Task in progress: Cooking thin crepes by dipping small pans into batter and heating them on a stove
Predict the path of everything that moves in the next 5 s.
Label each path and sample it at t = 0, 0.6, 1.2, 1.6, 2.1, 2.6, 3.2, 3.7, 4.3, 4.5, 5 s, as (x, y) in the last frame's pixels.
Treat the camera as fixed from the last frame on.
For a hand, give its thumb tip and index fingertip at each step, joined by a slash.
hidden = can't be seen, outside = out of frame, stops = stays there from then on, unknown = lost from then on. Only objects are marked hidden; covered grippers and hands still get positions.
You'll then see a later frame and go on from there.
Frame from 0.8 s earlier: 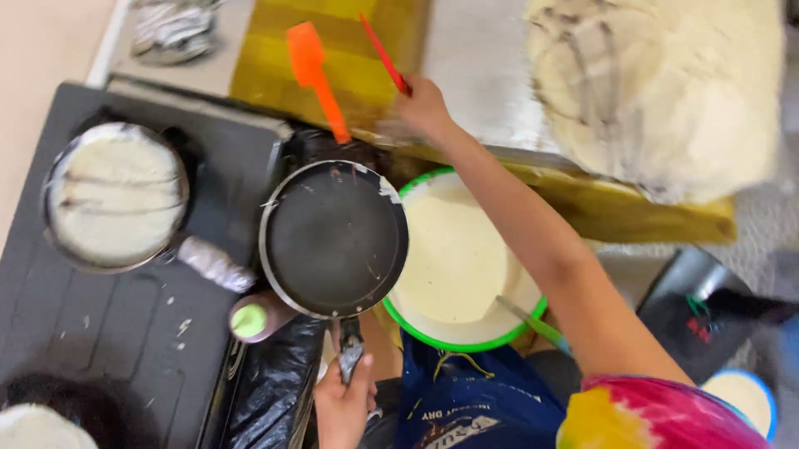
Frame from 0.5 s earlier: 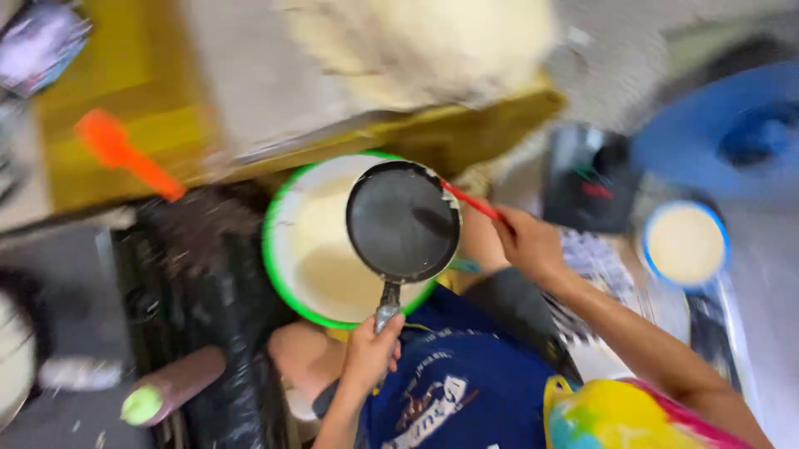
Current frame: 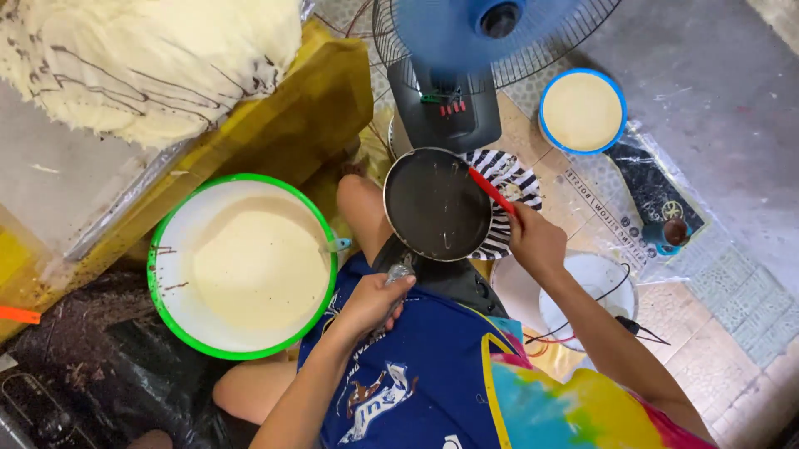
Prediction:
small black frying pan with wrapped handle: (437, 205) (394, 207) (231, 388) (220, 370) (224, 328) (223, 300) (216, 304) (243, 287) (259, 276) (255, 275) (213, 345)
red spatula: (494, 193) (509, 156) (91, 276) (54, 300) stops
ladle with green handle: (332, 246) (332, 246) (332, 246) (329, 269) (298, 235) (229, 303) (173, 336) (230, 287) (264, 242) (260, 257) (330, 256)
left hand: (410, 280)/(402, 299) (373, 303)/(372, 322) (321, 441)/(330, 447) (298, 424)/(311, 428) (278, 397)/(283, 403) (271, 357)/(289, 368) (300, 347)/(319, 347) (269, 341)/(295, 351) (309, 351)/(321, 363) (310, 352)/(322, 362) (243, 438)/(253, 441)
right hand: (511, 214)/(512, 206) (524, 175)/(527, 169) (141, 278)/(93, 266) (352, 268)/(345, 251) (335, 196)/(332, 195) (304, 253)/(275, 254) (253, 277)/(217, 287) (308, 258)/(281, 246) (343, 231)/(317, 215) (334, 243)/(310, 227) (365, 244)/(352, 232)

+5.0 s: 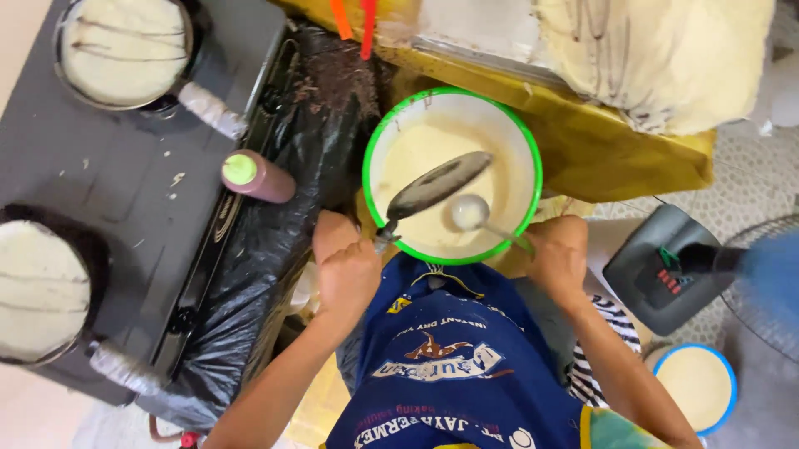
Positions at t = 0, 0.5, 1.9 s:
small black frying pan with wrapped handle: (439, 185) (439, 184) outside
ladle with green handle: (494, 229) (499, 237) (429, 278)
small frying pan with drizzled crepe: (31, 292) (31, 292) (270, 127)
left hand: (365, 250)/(364, 259) (380, 247)/(380, 247) (97, 341)/(132, 338)
right hand: (529, 257)/(526, 239) (516, 261)/(512, 247) (411, 222)/(373, 209)

